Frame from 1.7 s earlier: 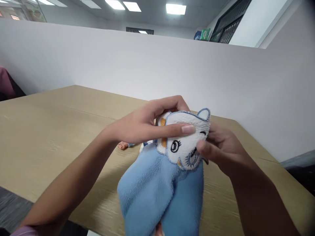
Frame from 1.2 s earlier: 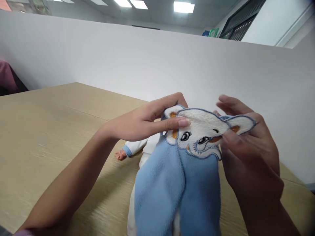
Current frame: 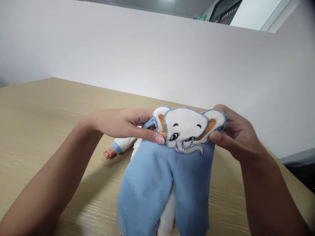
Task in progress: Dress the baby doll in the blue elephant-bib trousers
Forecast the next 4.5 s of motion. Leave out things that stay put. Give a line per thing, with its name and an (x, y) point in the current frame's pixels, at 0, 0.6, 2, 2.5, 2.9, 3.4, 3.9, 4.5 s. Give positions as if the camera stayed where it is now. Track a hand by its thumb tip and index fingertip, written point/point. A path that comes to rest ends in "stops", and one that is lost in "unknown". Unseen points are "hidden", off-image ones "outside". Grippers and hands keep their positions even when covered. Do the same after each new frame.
blue elephant-bib trousers: (171, 167) (163, 170) (172, 174) (181, 174) (192, 187) outside outside (152, 191)
left hand: (169, 151)/(167, 147) (180, 145)/(186, 140) (170, 146)/(169, 149) (156, 161)/(144, 152) (159, 206)/(174, 177) outside outside (141, 186)/(144, 170)
right hand: (205, 132)/(208, 128) (187, 168)/(172, 136) (184, 204)/(177, 196) (195, 180)/(169, 164) unknown

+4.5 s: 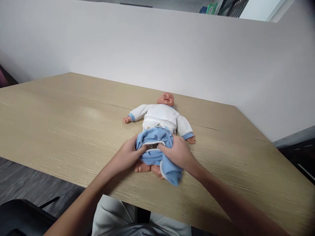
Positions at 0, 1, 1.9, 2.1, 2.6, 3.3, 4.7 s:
blue elephant-bib trousers: (158, 149) (149, 170) (155, 156) (156, 151) (159, 154) (165, 159) (169, 163)
left hand: (151, 143)/(152, 137) (139, 171)/(142, 163) (138, 154)/(137, 150) (139, 147)/(139, 146) (141, 146)/(141, 143) (170, 151)/(162, 144) (174, 157)/(179, 158)
right hand: (159, 144)/(163, 144) (151, 172)/(152, 163) (152, 163)/(151, 141) (154, 156)/(152, 147) (170, 147)/(166, 140) (178, 153)/(175, 143) (198, 178)/(169, 162)

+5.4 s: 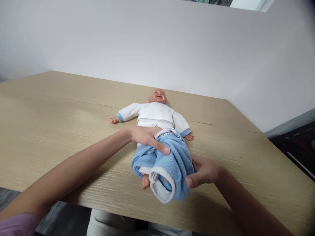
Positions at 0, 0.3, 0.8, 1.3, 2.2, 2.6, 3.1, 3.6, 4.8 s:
blue elephant-bib trousers: (165, 164) (166, 155) (164, 153) (164, 153) (159, 179) (160, 180) (167, 166) (168, 160) (156, 146)
left hand: (169, 156)/(181, 149) (159, 163)/(183, 144) (169, 148)/(175, 150) (166, 153)/(178, 142) (156, 170)/(161, 162) (162, 173)/(163, 159) (166, 169)/(170, 148) (157, 164)/(170, 148) (142, 126)/(139, 133)
right hand: (187, 181)/(161, 163) (185, 153)/(177, 151) (191, 150)/(187, 156) (176, 135)/(170, 136) (163, 175)/(162, 168) (174, 180)/(174, 171) (181, 173)/(176, 171) (180, 166)/(181, 154) (174, 134)/(172, 136)

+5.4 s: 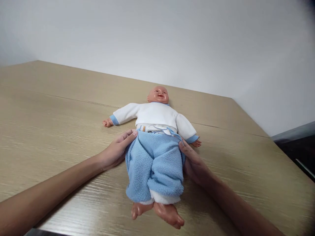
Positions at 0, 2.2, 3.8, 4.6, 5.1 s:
blue elephant-bib trousers: (155, 161) (153, 151) (151, 152) (149, 154) (149, 156)
baby doll in white outfit: (157, 123) (155, 130) (155, 132) stops
left hand: (140, 133)/(140, 136) (138, 121)/(134, 126) (131, 133)/(132, 131) (132, 124)/(133, 125) (128, 136)/(130, 130)
right hand: (178, 140)/(171, 138) (175, 134)/(171, 131) (176, 138)/(171, 134) (173, 132)/(167, 129) (175, 154)/(171, 136)

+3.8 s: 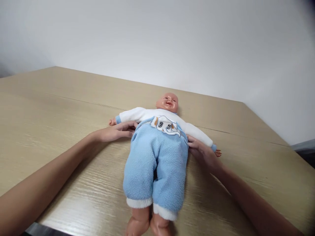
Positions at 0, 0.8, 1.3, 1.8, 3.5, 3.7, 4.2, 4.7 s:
left hand: (138, 135)/(139, 134) (139, 127)/(140, 128) (134, 138)/(137, 133) (140, 127)/(137, 131) (141, 122)/(144, 122) (141, 121)/(145, 120) (143, 123)/(139, 126) (142, 120)/(140, 120)
right hand: (184, 142)/(178, 138) (181, 136)/(174, 132) (182, 159)/(178, 140) (183, 136)/(175, 133) (178, 133)/(174, 128) (180, 132)/(177, 129) (184, 136)/(184, 140) (179, 125)/(177, 128)

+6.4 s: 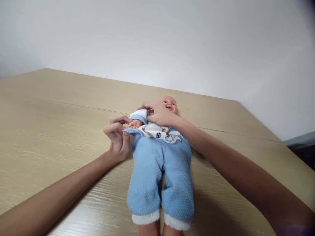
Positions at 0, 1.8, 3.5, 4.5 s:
blue elephant-bib trousers: (161, 165) (159, 163) (159, 158) (159, 160)
left hand: (128, 129)/(122, 128) (135, 115)/(135, 119) (153, 111)/(151, 111) (140, 130)/(141, 121)
right hand: (146, 118)/(136, 113) (151, 123)/(154, 116) (157, 120)/(161, 114) (161, 120)/(165, 121)

